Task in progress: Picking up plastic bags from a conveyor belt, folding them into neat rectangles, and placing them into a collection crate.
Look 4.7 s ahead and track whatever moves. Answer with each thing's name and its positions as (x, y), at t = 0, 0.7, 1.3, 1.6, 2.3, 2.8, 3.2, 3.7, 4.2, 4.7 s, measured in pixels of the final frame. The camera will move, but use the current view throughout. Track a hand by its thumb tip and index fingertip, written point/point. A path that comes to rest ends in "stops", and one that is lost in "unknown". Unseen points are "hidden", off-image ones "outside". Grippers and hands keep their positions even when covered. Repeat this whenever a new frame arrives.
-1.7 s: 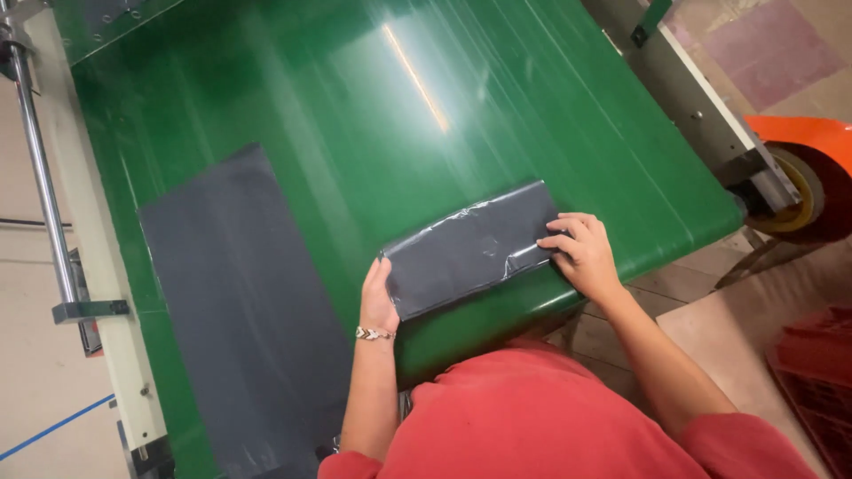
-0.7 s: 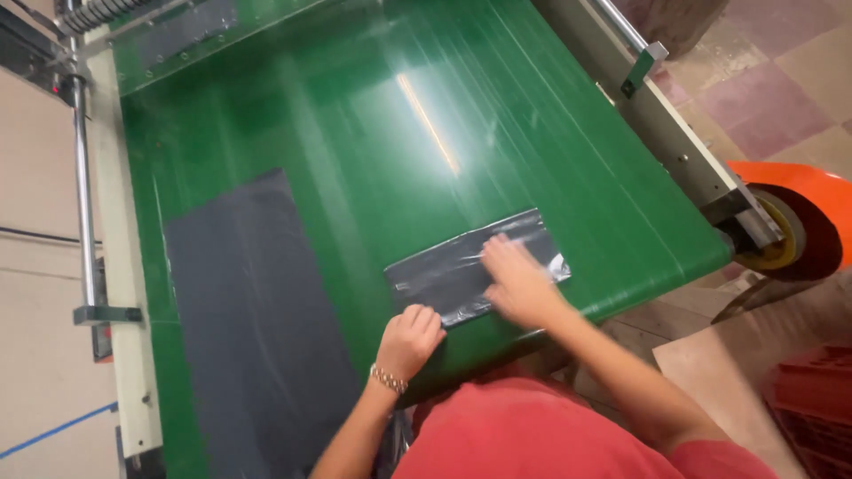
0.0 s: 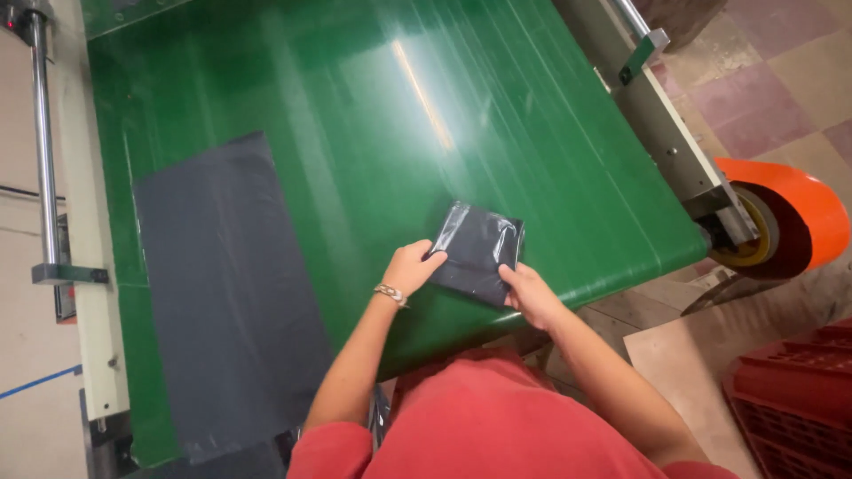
dark gray plastic bag: (233, 299) (193, 317) (143, 281) (195, 230) (200, 227) (164, 258) (172, 268) (185, 289) (246, 280) (252, 280)
left hand: (446, 257)/(430, 264) (333, 402)/(323, 374) (132, 343)/(129, 335) (127, 204)/(124, 201) (177, 208)/(177, 204) (80, 249)/(134, 244) (164, 311)/(126, 288) (205, 352)/(201, 352) (226, 274)/(233, 284) (232, 268)/(216, 262)
right hand: (497, 267)/(493, 275) (378, 386)/(340, 367) (289, 306)/(259, 300) (230, 171)/(242, 163) (256, 167)/(266, 152) (246, 236)/(230, 231) (267, 263)/(253, 259) (224, 345)/(196, 328) (279, 284)/(280, 290) (262, 279)/(269, 281)

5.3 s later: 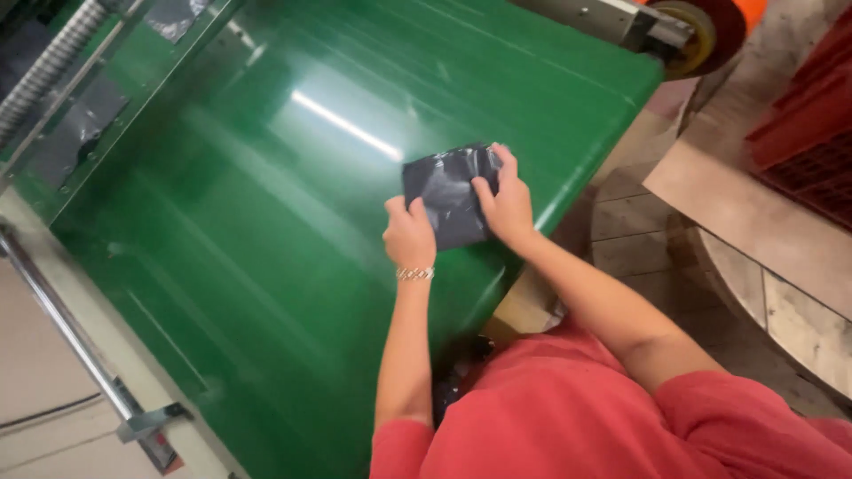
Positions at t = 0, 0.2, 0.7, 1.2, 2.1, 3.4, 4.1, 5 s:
dark gray plastic bag: (450, 197) (480, 184) (493, 181) (657, 181) (811, 245) hidden hidden hidden
left hand: (415, 201)/(405, 206) (445, 183)/(436, 191) (462, 182)/(434, 186) (530, 199)/(518, 186) (679, 290)/(678, 279) (425, 380)/(418, 373) (337, 357)/(332, 358) outside
right hand: (477, 179)/(494, 146) (498, 167)/(513, 138) (496, 173)/(508, 142) (564, 196)/(598, 125) (816, 253)/(816, 255) (473, 272)/(466, 249) (431, 263)/(426, 230) (437, 273)/(431, 238)

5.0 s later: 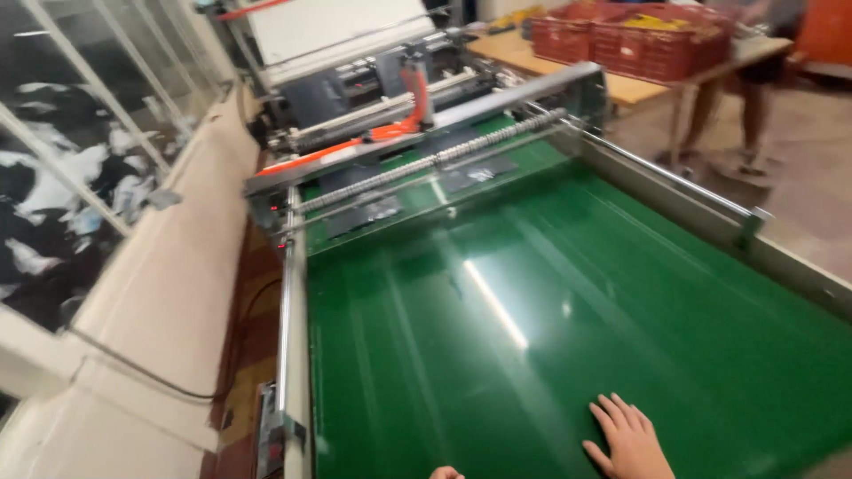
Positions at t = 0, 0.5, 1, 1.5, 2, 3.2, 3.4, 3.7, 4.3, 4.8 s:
dark gray plastic bag: hidden hidden (524, 170) (524, 170) (524, 170) (689, 249) (636, 296) (626, 279) (625, 281) (637, 318)
left hand: (255, 219)/(254, 159) (463, 449)/(462, 448) outside outside outside/(684, 470) (592, 323)/(579, 321) (547, 299)/(531, 297) (543, 299)/(525, 299) (577, 307)/(592, 313) (523, 362)/(543, 361)
right hand: (581, 441)/(589, 401) (584, 437)/(592, 400) (623, 418)/(631, 395) (684, 419)/(698, 396) (764, 393)/(790, 377) (754, 298)/(733, 305) (674, 275)/(674, 282) (620, 274)/(621, 262) (604, 287)/(600, 274) (690, 357)/(679, 346)

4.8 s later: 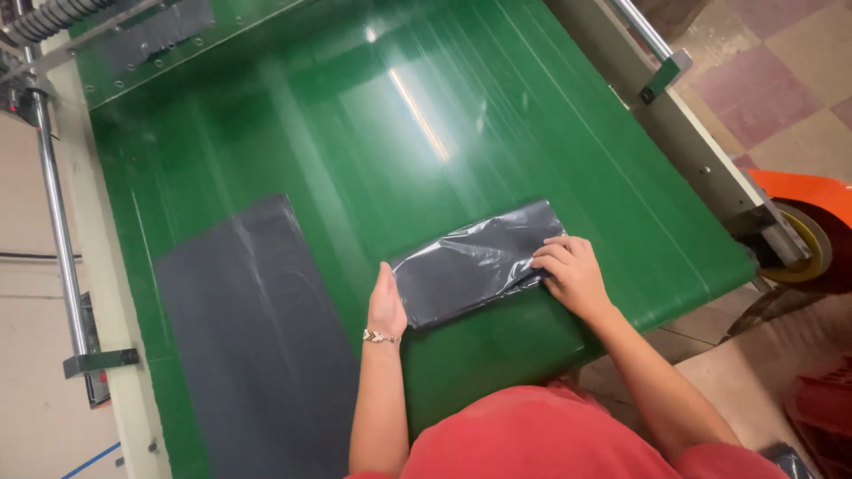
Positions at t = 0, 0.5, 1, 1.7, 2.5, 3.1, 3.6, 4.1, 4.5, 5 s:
dark gray plastic bag: (477, 263) (483, 275) (485, 269) (515, 278) (504, 284) stops
dark gray plastic bag: (260, 346) (260, 346) (260, 346) (260, 346) (264, 369) (269, 370) (268, 305) (284, 285) (279, 287) (268, 284)
left hand: (380, 268)/(404, 262) (493, 273)/(473, 243) (449, 319)/(441, 309) (481, 266)/(468, 278) (419, 472)/(377, 439) outside (151, 306)/(141, 303) (171, 267)/(157, 266) (194, 287)/(206, 283) (139, 305)/(200, 288)
right hand: (544, 273)/(533, 265) (450, 274)/(451, 236) (490, 277)/(484, 242) (541, 281)/(539, 290) (426, 455)/(379, 440) (358, 477)/(346, 457) (282, 257)/(290, 267) (267, 224)/(270, 194) (281, 229)/(285, 209) (274, 251)/(258, 228)

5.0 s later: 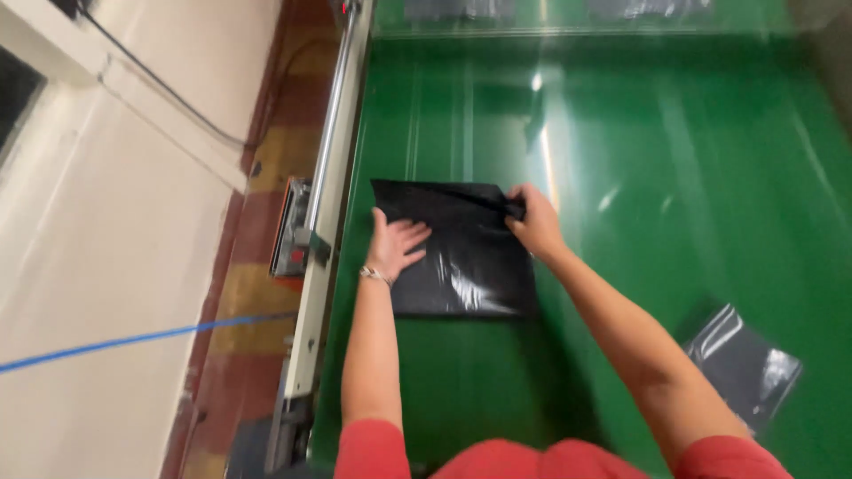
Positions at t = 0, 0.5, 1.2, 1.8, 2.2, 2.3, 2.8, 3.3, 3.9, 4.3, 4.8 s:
dark gray plastic bag: (455, 249) (450, 290) (441, 294) (484, 359) (489, 335) (492, 331) (509, 343) (792, 397) (769, 389) (842, 452) outside
left hand: (374, 208)/(413, 222) (379, 260)/(363, 252) (405, 330)/(389, 288) (460, 376)/(447, 378) (448, 320)/(447, 328) (453, 322)/(444, 326) (484, 331)/(476, 329) (711, 343)/(699, 338) (721, 352)/(696, 333) (750, 404)/(761, 391) outside
right hand: (509, 224)/(511, 197) (519, 324)/(509, 308) (476, 302)/(497, 257) (470, 415)/(455, 407) (508, 347)/(500, 345) (508, 339)/(500, 337) (545, 379)/(551, 357) (795, 406)/outside (769, 395)/(810, 375) (780, 427)/outside outside

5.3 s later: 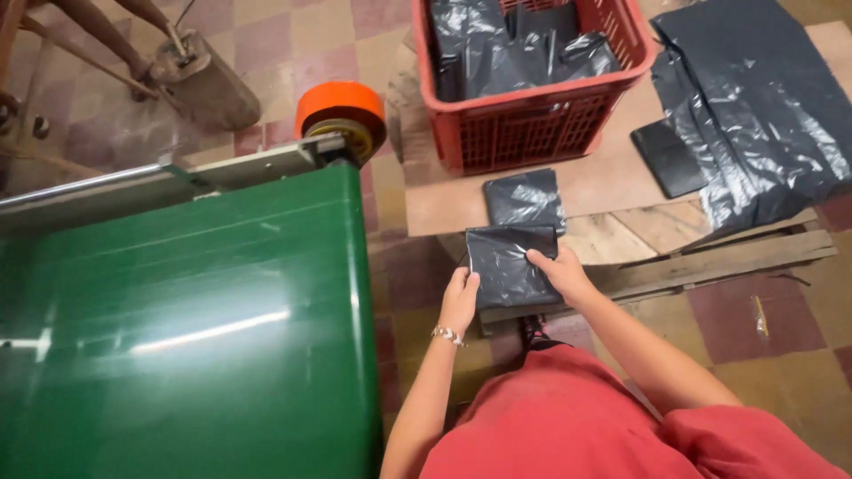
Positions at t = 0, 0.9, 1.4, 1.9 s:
dark gray plastic bag: (513, 265) (527, 200) (554, 198) (538, 85)
left hand: (475, 274)/(477, 272) (515, 191)/(487, 201) (545, 193)/(531, 186) (504, 172)/(481, 156)
right hand: (522, 249)/(528, 246) (543, 182)/(547, 177) (562, 197)/(564, 178) (561, 66)/(553, 34)

